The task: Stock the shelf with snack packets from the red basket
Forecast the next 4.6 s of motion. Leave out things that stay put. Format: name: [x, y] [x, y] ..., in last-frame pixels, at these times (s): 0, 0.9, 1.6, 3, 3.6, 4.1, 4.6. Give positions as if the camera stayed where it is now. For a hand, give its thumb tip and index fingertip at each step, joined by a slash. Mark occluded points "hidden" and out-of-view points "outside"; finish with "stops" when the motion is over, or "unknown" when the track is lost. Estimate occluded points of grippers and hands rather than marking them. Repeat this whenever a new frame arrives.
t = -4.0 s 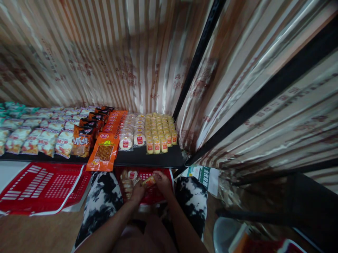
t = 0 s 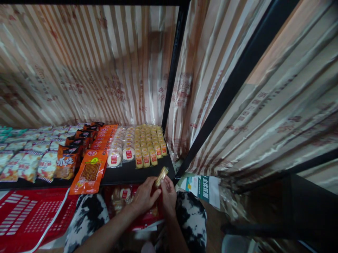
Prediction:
yellow snack packet with red label: [162, 176] [162, 163] [162, 157] stops
left hand: [157, 190]/[159, 181] [152, 170]/[155, 159] stops
right hand: [161, 180]/[163, 176] [159, 166]/[164, 161] [159, 158]/[163, 154] [161, 160]/[161, 156] [161, 160]/[161, 156] stops

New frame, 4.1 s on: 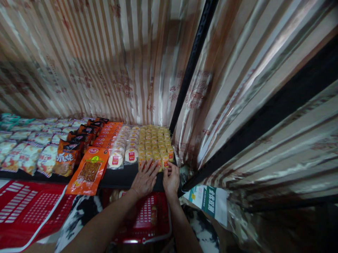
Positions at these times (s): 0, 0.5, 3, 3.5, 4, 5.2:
yellow snack packet with red label: [154, 215] [154, 215] hidden hidden [142, 200] [139, 204]

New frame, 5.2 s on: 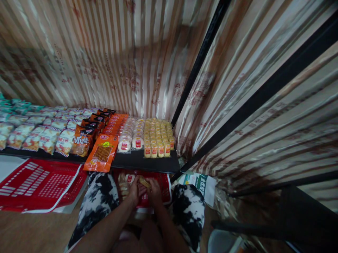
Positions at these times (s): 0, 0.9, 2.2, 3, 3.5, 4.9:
yellow snack packet with red label: [144, 183] [143, 185] [148, 180] [153, 180] [156, 176] [171, 161]
left hand: [138, 177]/[143, 179] [140, 186]/[140, 181] [148, 190]/[152, 182] [149, 190]/[153, 182] [153, 181]/[152, 174] [162, 163]/[166, 160]
right hand: [150, 189]/[145, 181] [149, 187]/[146, 184] [150, 179]/[147, 182] [154, 183]/[151, 182] [159, 178]/[156, 175] [168, 166]/[175, 160]

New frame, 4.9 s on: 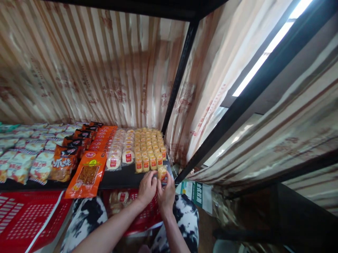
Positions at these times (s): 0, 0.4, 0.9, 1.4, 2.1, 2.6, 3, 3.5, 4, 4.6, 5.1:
yellow snack packet with red label: [163, 174] [166, 169] [168, 160] [166, 157] [165, 156] [166, 157] [166, 156] [166, 155] [165, 155] stops
left hand: [154, 178]/[158, 173] [156, 171]/[162, 163] [155, 172]/[162, 163] [155, 173]/[162, 163] [155, 172]/[162, 162] [155, 172]/[162, 162] [156, 171]/[161, 164] [162, 145]/[163, 138] [167, 144]/[166, 142] [167, 146]/[167, 142] [168, 150]/[168, 152]
right hand: [160, 180]/[167, 172] [163, 176]/[170, 167] [166, 165]/[173, 159] [165, 161]/[169, 156] [165, 163]/[165, 158] [164, 163]/[168, 156] [160, 165]/[169, 156] [155, 164]/[168, 156] [153, 165]/[168, 155] [153, 164]/[167, 155] [155, 163]/[169, 154]

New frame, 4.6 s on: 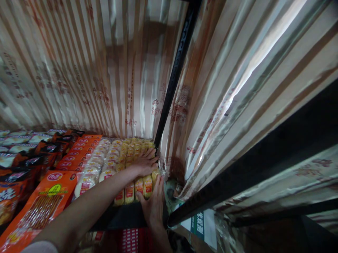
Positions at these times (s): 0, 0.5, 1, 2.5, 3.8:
left hand: [159, 164]/[160, 157] [160, 170]/[160, 171] [158, 164]/[160, 158] [147, 161]/[146, 153] [139, 152]/[138, 145]

